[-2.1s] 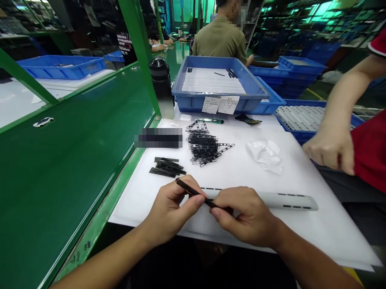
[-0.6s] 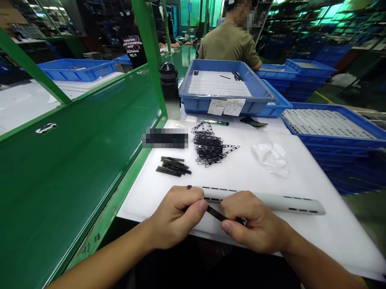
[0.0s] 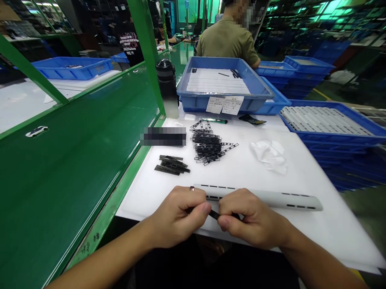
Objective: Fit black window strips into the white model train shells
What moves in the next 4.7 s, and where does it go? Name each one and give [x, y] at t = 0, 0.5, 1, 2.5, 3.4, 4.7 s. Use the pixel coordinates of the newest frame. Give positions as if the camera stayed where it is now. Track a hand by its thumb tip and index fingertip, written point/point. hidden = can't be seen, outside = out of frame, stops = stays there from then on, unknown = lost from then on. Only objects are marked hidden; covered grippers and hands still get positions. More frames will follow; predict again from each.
black window strip: [215, 215] [213, 189] [213, 188] [224, 213] [228, 219] [229, 210]
left hand: [210, 204]/[190, 221] [200, 189]/[206, 187] [198, 191]/[211, 182] [204, 217]/[205, 222] [213, 214]/[213, 221] [202, 202]/[209, 182]
right hand: [217, 221]/[232, 234] [222, 193]/[225, 204] [224, 189]/[223, 193] [248, 210]/[243, 212] [246, 224]/[246, 226] [244, 218]/[240, 214]

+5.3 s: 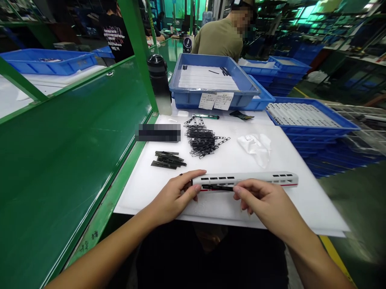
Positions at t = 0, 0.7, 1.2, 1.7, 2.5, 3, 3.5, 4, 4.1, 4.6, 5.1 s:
black window strip: [217, 188] [215, 185] [217, 189] [205, 182] [199, 179] [203, 180] [205, 184] [213, 199] [212, 203] [211, 198] [207, 191]
white model train shell with red stripe: [242, 180] [242, 179] [242, 186] [231, 190] [228, 194] [231, 205] [234, 210] [237, 206] [238, 209] [236, 208] [233, 211]
left hand: [200, 186]/[206, 173] [205, 184]/[204, 175] [204, 186]/[205, 174] [212, 178]/[209, 178] [213, 181]/[211, 180] [205, 174]/[204, 172] [199, 170]/[206, 173] [201, 186]/[214, 186] [202, 189]/[216, 189] [203, 183]/[213, 188] [206, 180]/[212, 181]
right hand: [234, 187]/[234, 193] [226, 180]/[231, 191] [231, 192]/[222, 180] [223, 193]/[218, 183] [218, 195]/[210, 182] [216, 197]/[209, 192] [218, 202]/[207, 185] [226, 213]/[217, 184] [229, 217]/[219, 185] [225, 216]/[214, 188] [220, 209]/[208, 185]

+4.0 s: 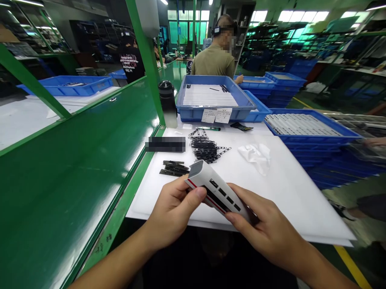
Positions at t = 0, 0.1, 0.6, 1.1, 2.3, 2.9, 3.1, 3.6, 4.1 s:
black window strip: [215, 200] [215, 203] [213, 199] [210, 193] [206, 188] [209, 186] [210, 191] stops
white model train shell with red stripe: [236, 208] [237, 210] [235, 210] [233, 213] [230, 223] [229, 224] [231, 228] stops
left hand: [205, 187]/[215, 188] [205, 189]/[217, 190] [207, 185]/[215, 190] [209, 183]/[214, 184] [224, 198]/[217, 190] [219, 199]/[204, 181] [203, 176]/[188, 155] [209, 185]/[199, 160] [218, 199]/[197, 163]
right hand: [227, 213]/[218, 187] [229, 217]/[220, 189] [226, 216]/[216, 191] [221, 210]/[211, 189] [221, 202]/[205, 177] [226, 201]/[211, 175] [225, 206]/[213, 177] [221, 209]/[212, 180] [223, 203]/[210, 180]

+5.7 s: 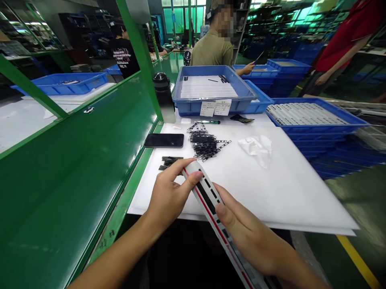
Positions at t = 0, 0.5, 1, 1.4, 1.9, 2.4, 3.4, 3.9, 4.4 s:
black window strip: [207, 199] [204, 185] [199, 192] [190, 214] outside [212, 70] [210, 77] [209, 81] [213, 80]
white model train shell with red stripe: [225, 230] [222, 228] [217, 231] [235, 259] [292, 9] [229, 91] [226, 92] [226, 88] [225, 88]
left hand: [200, 172]/[198, 161] [183, 157]/[195, 159] [201, 182]/[195, 149] [191, 197]/[179, 144] unknown
right hand: [214, 203]/[203, 178] [210, 191]/[201, 209] [208, 210]/[203, 173] [213, 232]/[195, 169] [253, 29]/[218, 21] [218, 76]/[208, 72] [221, 81]/[213, 97] [221, 84]/[216, 98] [220, 79]/[214, 97]

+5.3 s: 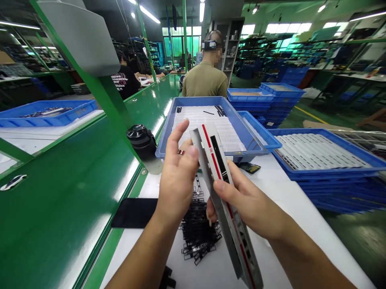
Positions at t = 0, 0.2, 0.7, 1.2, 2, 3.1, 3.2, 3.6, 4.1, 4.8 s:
black window strip: [218, 158] [214, 161] [211, 161] [208, 163] [204, 172] [225, 198] [227, 203] [220, 201] [211, 199] [204, 194]
white model train shell with red stripe: [227, 201] [228, 210] [232, 213] [228, 213] [217, 207] [222, 232] [223, 235] [221, 234] [211, 231] [206, 228]
left hand: [196, 142]/[188, 121] [213, 150]/[193, 124] [208, 150]/[195, 134] [215, 160]/[198, 135] [206, 152]/[190, 137] [218, 155]/[231, 160] [220, 155]/[233, 161] [210, 151]/[227, 159] [202, 146]/[218, 159] [191, 141]/[211, 155]
right hand: [213, 179]/[204, 167] [215, 180]/[201, 174] [215, 177]/[210, 187] [210, 175]/[203, 181] [207, 186]/[198, 159] [225, 165]/[194, 188] [224, 167]/[198, 194] [213, 176]/[197, 179] [205, 190]/[190, 207] [197, 214]/[186, 204]

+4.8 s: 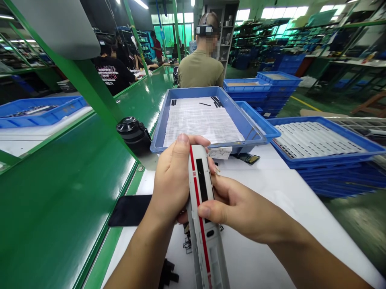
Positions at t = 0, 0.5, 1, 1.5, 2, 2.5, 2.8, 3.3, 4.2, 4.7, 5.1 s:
black window strip: [203, 187] [198, 179] [208, 157] [225, 143] [222, 142] [225, 144] [224, 146] [217, 146] [223, 148] [223, 153] [210, 139]
white model train shell with red stripe: [207, 225] [207, 221] [226, 207] [246, 191] [245, 191] [249, 192] [248, 192] [241, 189] [252, 186] [252, 175] [274, 169]
left hand: [185, 128]/[209, 144] [182, 130]/[201, 141] [177, 131]/[185, 133] [241, 164]/[239, 162] [237, 162]/[238, 162] [240, 163]/[241, 156] [230, 155]/[233, 162] [223, 150]/[222, 162] [245, 162]/[237, 149] [242, 163]/[238, 147] [228, 151]/[223, 139]
right hand: [196, 210]/[184, 199] [196, 217]/[183, 191] [214, 186]/[196, 168] [237, 163]/[226, 121] [237, 155]/[231, 122] [248, 146]/[225, 124] [245, 149]/[224, 125] [230, 154]/[224, 126] [244, 149]/[224, 122] [242, 154]/[236, 120] [273, 135]/[263, 104]

